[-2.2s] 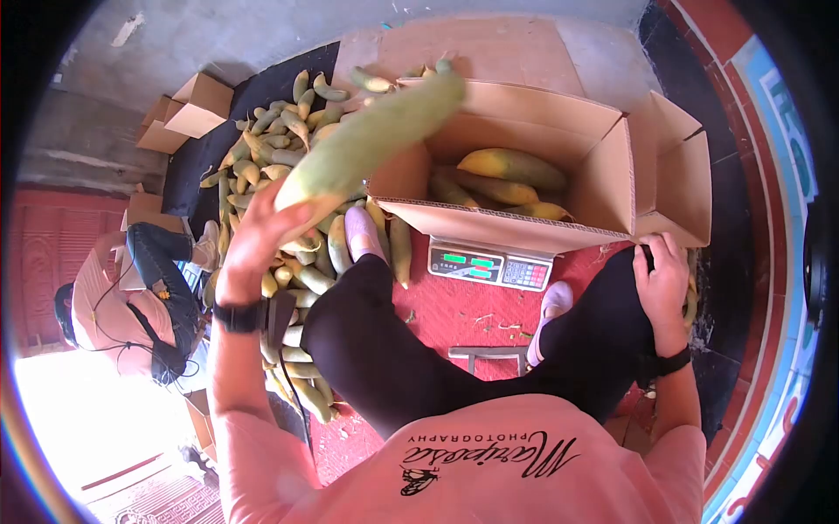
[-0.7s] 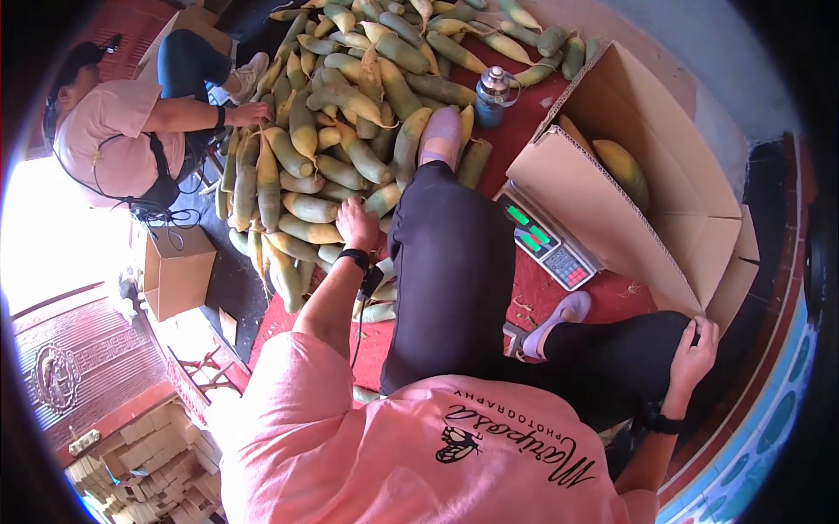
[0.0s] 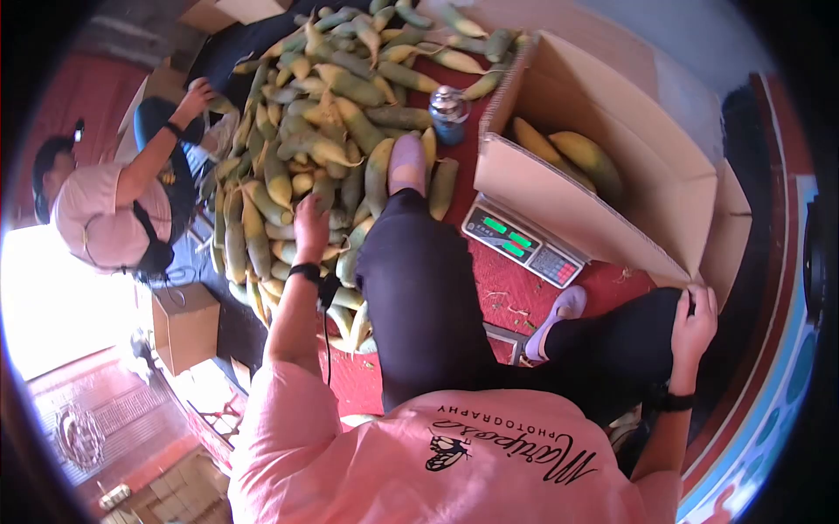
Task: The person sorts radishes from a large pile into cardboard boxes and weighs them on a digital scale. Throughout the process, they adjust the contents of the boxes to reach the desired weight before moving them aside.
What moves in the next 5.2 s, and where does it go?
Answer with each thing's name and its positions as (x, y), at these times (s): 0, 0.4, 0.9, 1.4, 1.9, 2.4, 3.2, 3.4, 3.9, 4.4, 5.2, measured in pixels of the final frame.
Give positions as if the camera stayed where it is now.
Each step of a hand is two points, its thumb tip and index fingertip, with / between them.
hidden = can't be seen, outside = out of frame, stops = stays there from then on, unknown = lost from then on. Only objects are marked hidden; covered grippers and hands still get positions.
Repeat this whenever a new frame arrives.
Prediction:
thick green radish with yellow tip: (323, 191) (292, 177) (565, 127) (588, 171) stops
curved green radish with long yellow root: hidden hidden hidden hidden hidden hidden (356, 247) (360, 225) (353, 204) (336, 143) (595, 143)
left hand: (326, 212)/(319, 197) (235, 226)/(236, 205) (563, 106)/(560, 93) (381, 191)/(395, 166) (349, 295)/(345, 287) (369, 307)/(365, 302) (359, 274)/(342, 267) (350, 273)/(347, 272) (349, 284)/(358, 289) (287, 252)/(305, 239) (440, 257)/(446, 215)
right hand: (690, 292)/(693, 289) (694, 298)/(698, 297) (696, 321)/(701, 319) (692, 324)/(696, 320) (689, 313)/(694, 309) (685, 305)/(689, 300) (684, 303)/(688, 300) (687, 303)/(690, 301) (689, 307)/(693, 307) (693, 313)/(697, 314) (692, 324)/(696, 323)

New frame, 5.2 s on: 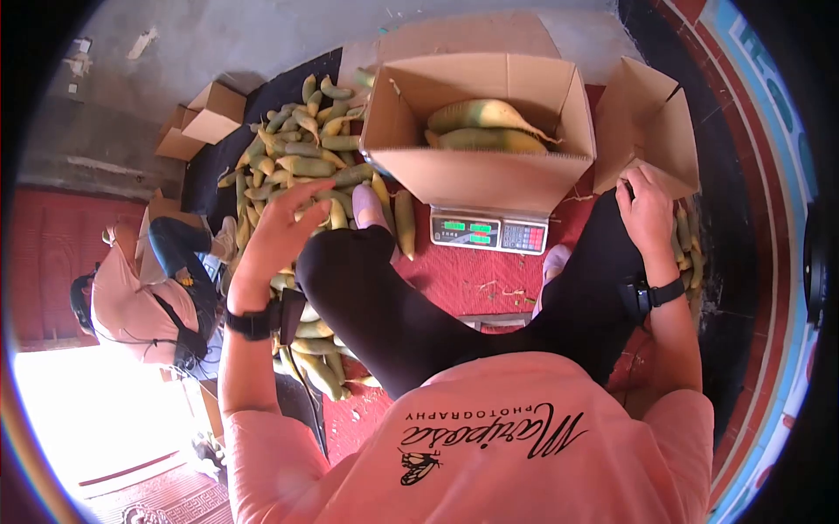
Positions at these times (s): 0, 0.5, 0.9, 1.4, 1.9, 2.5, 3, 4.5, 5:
short stubby green radish: hidden hidden hidden hidden hidden (312, 310) (309, 328) (505, 134) (538, 115)
left hand: (325, 206)/(329, 187) (351, 260)/(338, 240) (347, 260)/(336, 242) (311, 321)/(310, 322) (325, 313)/(309, 310) (317, 307)/(315, 299) (294, 340)/(294, 339) (381, 96)/(383, 77) (343, 245)/(340, 220)
right hand: (623, 183)/(628, 180) (609, 182)/(613, 180) (609, 182)/(614, 180) (616, 180)/(618, 174) (602, 174)/(605, 168) (592, 171)/(597, 169) (606, 178)/(609, 173) (621, 178)/(625, 176) (614, 176)/(617, 173)

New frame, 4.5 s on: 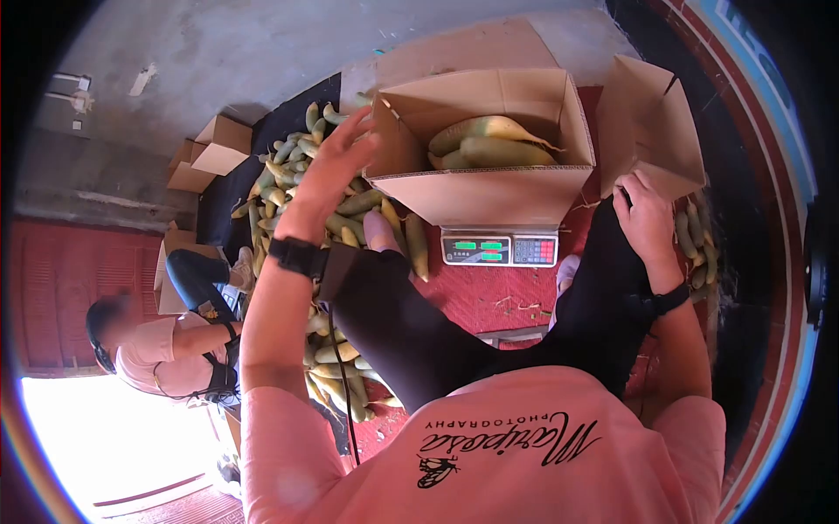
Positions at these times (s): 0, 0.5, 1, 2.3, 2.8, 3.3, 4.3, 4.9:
short stubby green radish: (505, 152) (541, 128) stops
slender pale green radish: hidden hidden hidden (411, 355) (406, 350) (393, 386) (426, 414) (426, 414)
left hand: (373, 134)/(374, 113) (351, 282)/(346, 258) (339, 286)/(332, 267) (398, 380)/(394, 382) (407, 376)/(404, 386) (384, 412)/(388, 416) (385, 362)/(380, 355) (381, 330)/(369, 328)
right hand: (620, 189)/(625, 186) (613, 187)/(616, 183) (604, 188)/(608, 185) (602, 183)/(605, 177) (592, 185)/(596, 177) (591, 184)/(594, 175) (592, 184)/(595, 176) (595, 182)/(601, 179)

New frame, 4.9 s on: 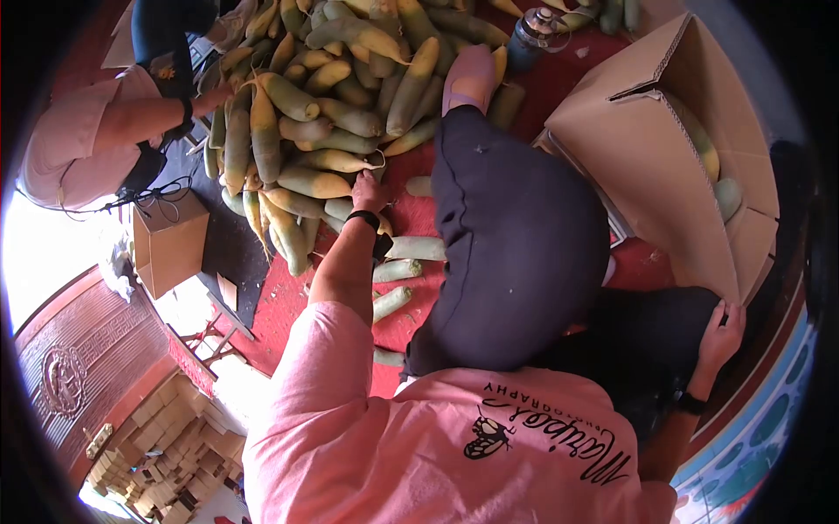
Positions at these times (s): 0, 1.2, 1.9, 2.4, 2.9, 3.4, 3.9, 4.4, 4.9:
small dull green radish: (375, 170) (726, 81) hidden hidden hidden hidden hidden hidden hidden
left hand: (384, 183)/(369, 170) (728, 169)/(738, 60) (682, 312)/(708, 269) (650, 313)/(671, 264) (641, 299)/(662, 256) (656, 284)/(660, 239) (655, 283)/(662, 251) (670, 302)/(682, 271) (639, 300)/(649, 266)
right hand: (724, 302)/(726, 303) (733, 320)/(736, 321) (730, 346)/(732, 347) (729, 347)/(731, 346) (727, 380)/(729, 376) (551, 393)/(552, 389) (539, 392)/(539, 388) (726, 354)/(729, 340) (737, 299)/(751, 289)

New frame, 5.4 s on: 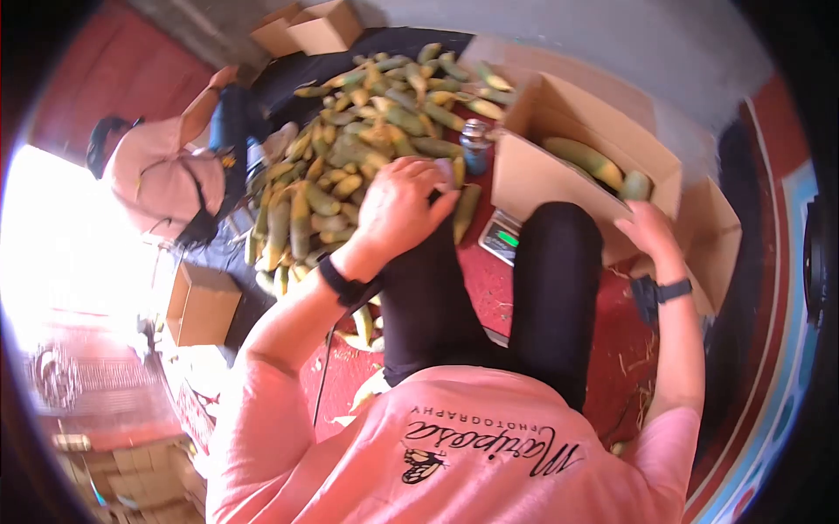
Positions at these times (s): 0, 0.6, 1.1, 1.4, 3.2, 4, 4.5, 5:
large open cardboard box: (583, 164) (583, 164) (583, 164) (583, 164) (242, 279) (314, 378) (317, 381) (283, 404)
left hand: (452, 197)/(443, 180) (446, 198)/(433, 187) (441, 181)/(436, 172) (468, 104)/(460, 110) (173, 350)/(171, 351) (264, 406)/(236, 398) (287, 433)/(291, 436) (232, 451)/(234, 452)
right hand: (621, 223)/(628, 204) (617, 225)/(624, 206) (635, 203)/(641, 209) (673, 194)/(679, 207) (316, 165)/(325, 154) (362, 335)/(364, 326) (365, 338)/(371, 329) (301, 379)/(297, 376)

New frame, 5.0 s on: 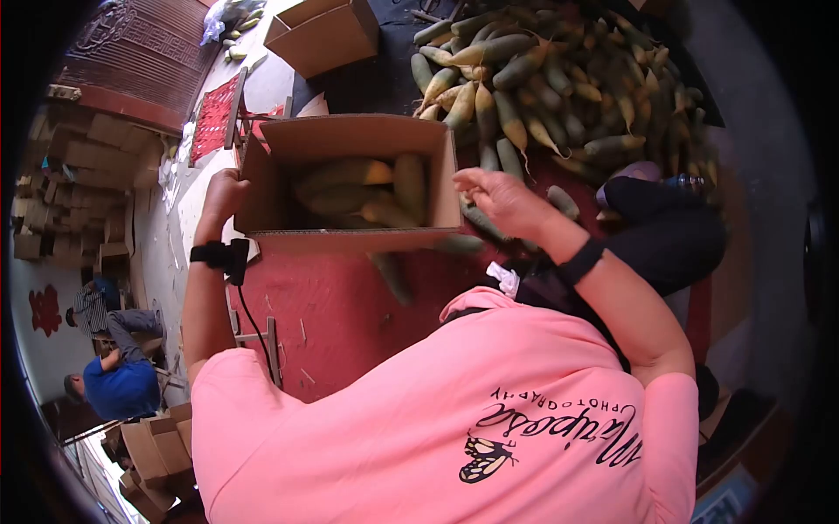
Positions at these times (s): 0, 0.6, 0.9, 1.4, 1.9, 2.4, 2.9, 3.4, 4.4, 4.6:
large open cardboard box: (351, 181) (316, 190) (319, 184) (316, 189) (339, 174) (331, 182) stops
empty cardboard box: (714, 414) (714, 414) (714, 414) (714, 414) (714, 414) (697, 411) (697, 413) (753, 381) (712, 319) (712, 319)
left hand: (245, 184)/(243, 186) (324, 204)/(310, 190) (335, 179)/(324, 175) (344, 153)/(335, 153) (394, 148)/(384, 120) (480, 199)/(482, 193) (491, 217)/(487, 217) (492, 216)/(487, 217) (413, 264)/(409, 255) (397, 273)/(385, 264)
right hand: (476, 193)/(467, 183) (587, 204)/(580, 188) (611, 220)/(604, 205) (696, 242)/(695, 229) (749, 402)/(749, 394) (681, 413)/(676, 420) (686, 399)/(684, 397) (731, 432)/(735, 428) (716, 364)/(722, 351) (730, 370)/(737, 359)

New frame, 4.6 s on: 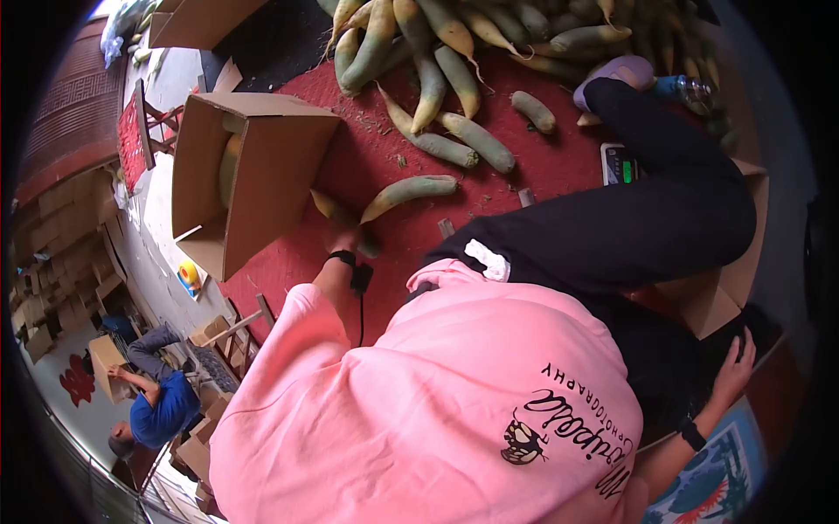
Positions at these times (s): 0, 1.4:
left hand: (357, 226)/(343, 218) (384, 206)/(384, 196)
right hand: (738, 338)/(747, 326) (722, 375)/(732, 369)

